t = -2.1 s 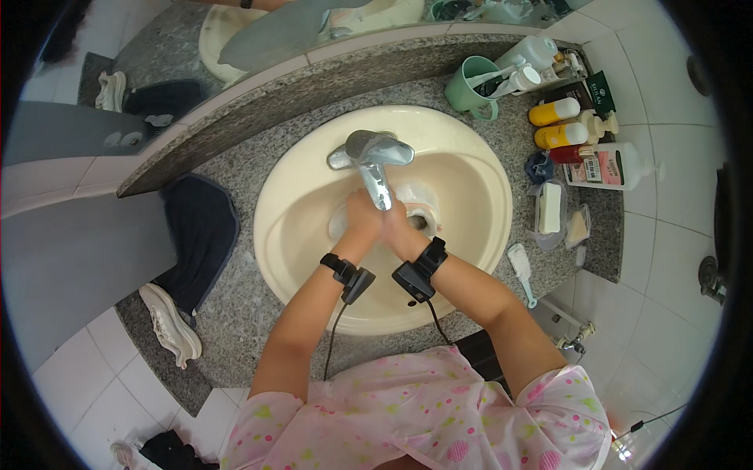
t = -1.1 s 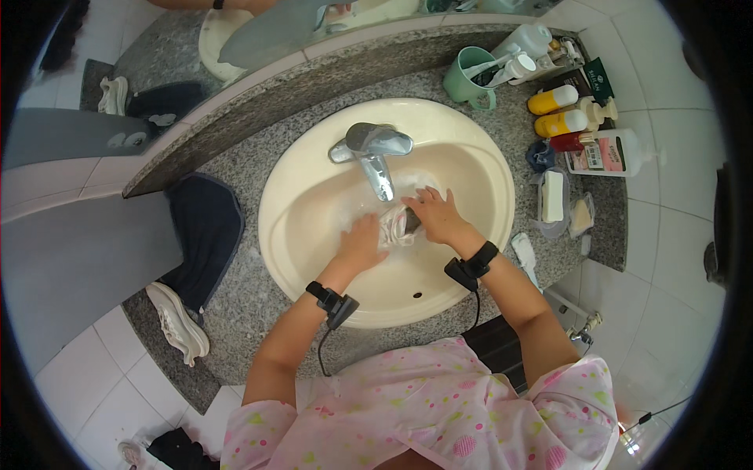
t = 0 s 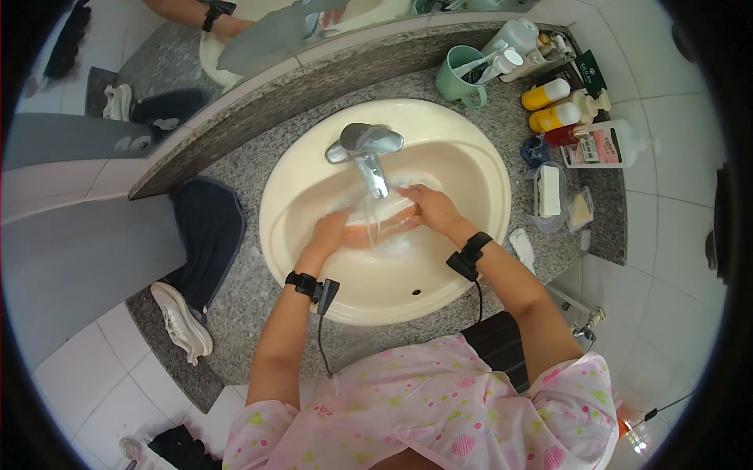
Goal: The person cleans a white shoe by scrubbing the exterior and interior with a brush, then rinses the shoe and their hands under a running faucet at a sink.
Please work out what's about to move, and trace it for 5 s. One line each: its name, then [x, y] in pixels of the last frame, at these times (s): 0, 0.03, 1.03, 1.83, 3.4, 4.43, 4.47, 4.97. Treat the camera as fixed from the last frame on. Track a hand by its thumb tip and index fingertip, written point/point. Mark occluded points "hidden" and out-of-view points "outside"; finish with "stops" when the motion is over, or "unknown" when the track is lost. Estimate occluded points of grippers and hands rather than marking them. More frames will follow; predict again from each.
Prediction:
white sneaker with orange sole: [380, 220] [382, 219] [387, 203] [379, 216] [377, 239] [384, 229] [386, 227] [372, 233]
light blue scrub brush: [524, 251] [524, 251] [524, 251] [527, 259] [396, 231] [377, 245] [377, 239] [408, 218]
left hand: [360, 235]/[355, 209] [358, 234]/[353, 207] [366, 229]/[363, 198] [358, 253]/[342, 213] [373, 247]/[355, 208] [363, 245]/[346, 212] [365, 247]/[348, 213] [365, 249]/[338, 210]
right hand: [411, 221]/[405, 191] [410, 220]/[404, 192] [413, 213]/[407, 174] [531, 267]/[541, 248] [408, 245]/[398, 221] [387, 262]/[376, 236] [392, 253]/[381, 226] [419, 222]/[414, 202]

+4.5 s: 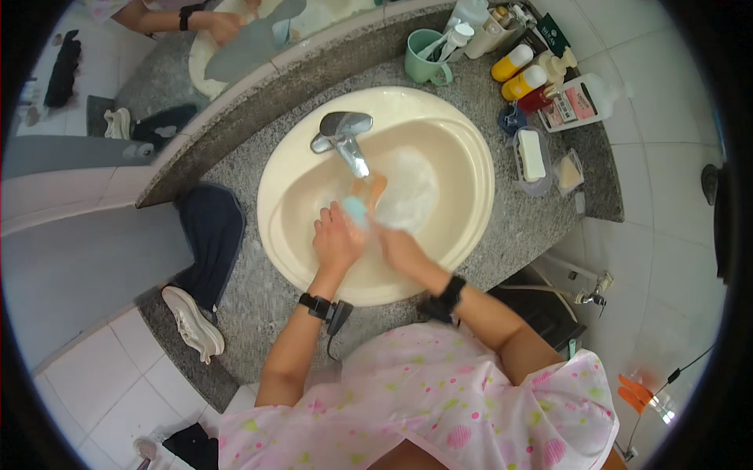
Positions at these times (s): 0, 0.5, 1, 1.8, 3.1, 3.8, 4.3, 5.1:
light blue scrub brush: [365, 221] [395, 200] [371, 207] [396, 196] [510, 217] stops
left hand: [357, 232]/[336, 201] [357, 234]/[327, 200] [348, 226]/[328, 210] [335, 220]/[324, 217] [313, 207]/[313, 215] [347, 219]/[338, 197] [342, 228]/[335, 202] [350, 227]/[344, 216]
right hand: [383, 234]/[369, 210] [408, 203]/[402, 185] [388, 223]/[377, 202] [404, 203]/[399, 189] [467, 200]/[465, 182] [358, 179]/[354, 183] [399, 220]/[387, 187] [398, 198]/[386, 178]

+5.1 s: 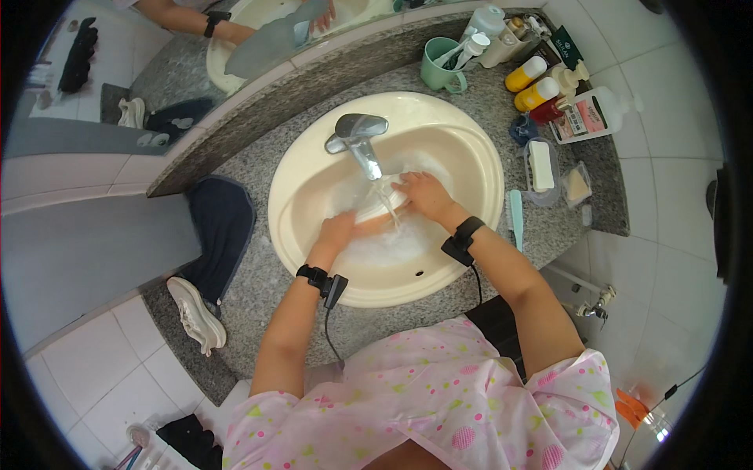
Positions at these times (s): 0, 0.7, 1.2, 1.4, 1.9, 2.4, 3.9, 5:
white sneaker with orange sole: [376, 210] [386, 205] [364, 206] [354, 210] [335, 243] [344, 249] [329, 252] [312, 248]
left hand: [357, 229]/[352, 217] [360, 225]/[360, 193] [337, 225]/[331, 217] [331, 230]/[320, 223] [302, 254]/[305, 242] [304, 258]/[299, 240] [289, 285]/[281, 260] [289, 280]/[274, 265]
right hand: [407, 202]/[396, 181] [416, 206]/[401, 178] [398, 157]/[369, 127] [403, 163]/[380, 137] [399, 217]/[407, 188] [387, 219]/[382, 192] [381, 250]/[372, 201] [523, 231]/[532, 211]

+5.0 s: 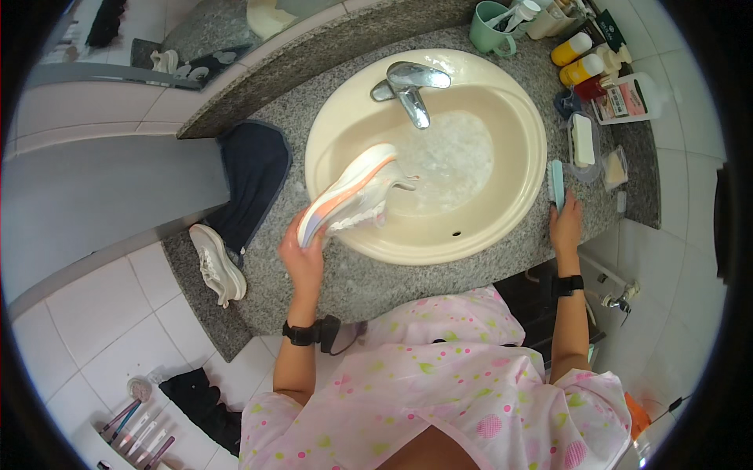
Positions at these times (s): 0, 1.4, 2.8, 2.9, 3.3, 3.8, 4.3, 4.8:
white sneaker with orange sole: [351, 195] [355, 220] [343, 217] [346, 218] [351, 213] [348, 210] [338, 209] [344, 215]
light blue scrub brush: [558, 194] [381, 199] [413, 179] [404, 179] [391, 181] [426, 191] [537, 197] [547, 212]
left hand: [323, 227]/[308, 210] [329, 241]/[321, 223] [315, 223]/[308, 212] [321, 225]/[318, 214] [349, 259]/[317, 219] [335, 261]/[314, 215] [320, 258]/[315, 237] [324, 260]/[312, 229]
right hand: [560, 207]/[570, 187] [393, 235]/[377, 204] [415, 192]/[416, 171] [397, 200]/[403, 177] [371, 201]/[391, 172] [435, 210]/[430, 188] [538, 211]/[532, 214] [457, 214]/[465, 190]

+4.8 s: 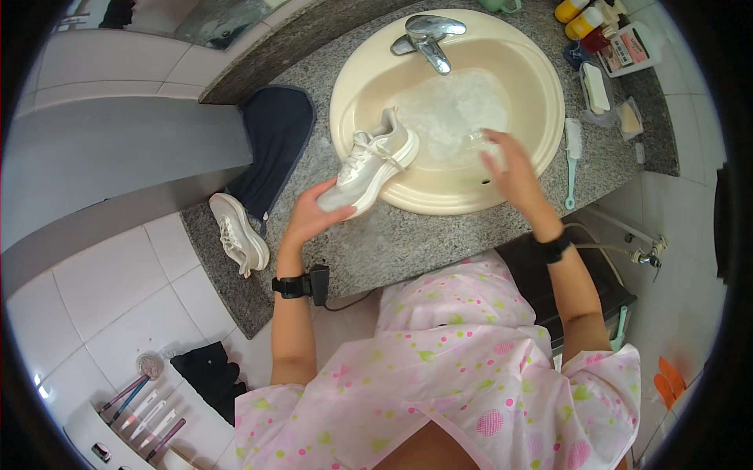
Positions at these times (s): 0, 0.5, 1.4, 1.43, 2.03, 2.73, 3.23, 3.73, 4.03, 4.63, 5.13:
white sneaker with orange sole: [372, 164] [365, 173] [385, 179] [382, 178] [370, 175] [360, 189] [362, 189] [364, 189] [366, 189] [367, 189] [361, 195]
left hand: [353, 211]/[339, 182] [327, 188]/[341, 180] [375, 220]/[354, 181] [379, 216]/[353, 174] [365, 208]/[330, 182] [361, 223]/[324, 193] unknown
right hand: [486, 155]/[492, 132] [381, 147]/[392, 135] [405, 154]/[410, 158] [406, 153]/[412, 158] [455, 125]/[454, 115] [462, 129]/[462, 129] [467, 141]/[463, 136] [466, 136]/[460, 125] [462, 136]/[457, 123] [466, 139]/[453, 121] [457, 126]/[449, 115]

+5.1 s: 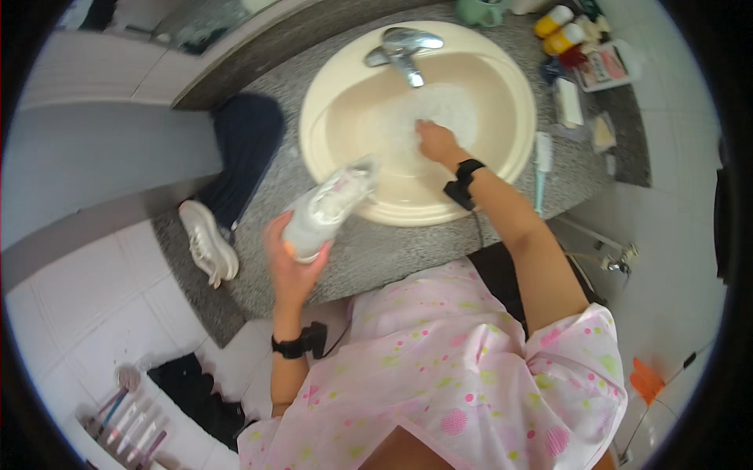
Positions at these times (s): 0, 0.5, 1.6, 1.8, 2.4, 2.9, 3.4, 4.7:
white sneaker with orange sole: [329, 209] [314, 214] [316, 190] [322, 201] [343, 193] [348, 190] [353, 191] [359, 193]
light blue scrub brush: [541, 170] [541, 170] [340, 169] [326, 184] [383, 191] [389, 197] [378, 195] [381, 219]
left hand: [328, 246]/[293, 215] [305, 252]/[270, 226] [329, 232]/[290, 207] [327, 241]/[303, 221] [339, 244]/[323, 225] [332, 243]/[330, 223] [341, 245]/[331, 232] [344, 252]/[338, 238]
right hand: [426, 138]/[419, 127] [472, 150]/[468, 129] [335, 198]/[341, 196] [339, 195]/[339, 192] [381, 202]/[383, 186] [383, 205]/[385, 194] [375, 202]/[381, 192] [385, 214]/[400, 206]

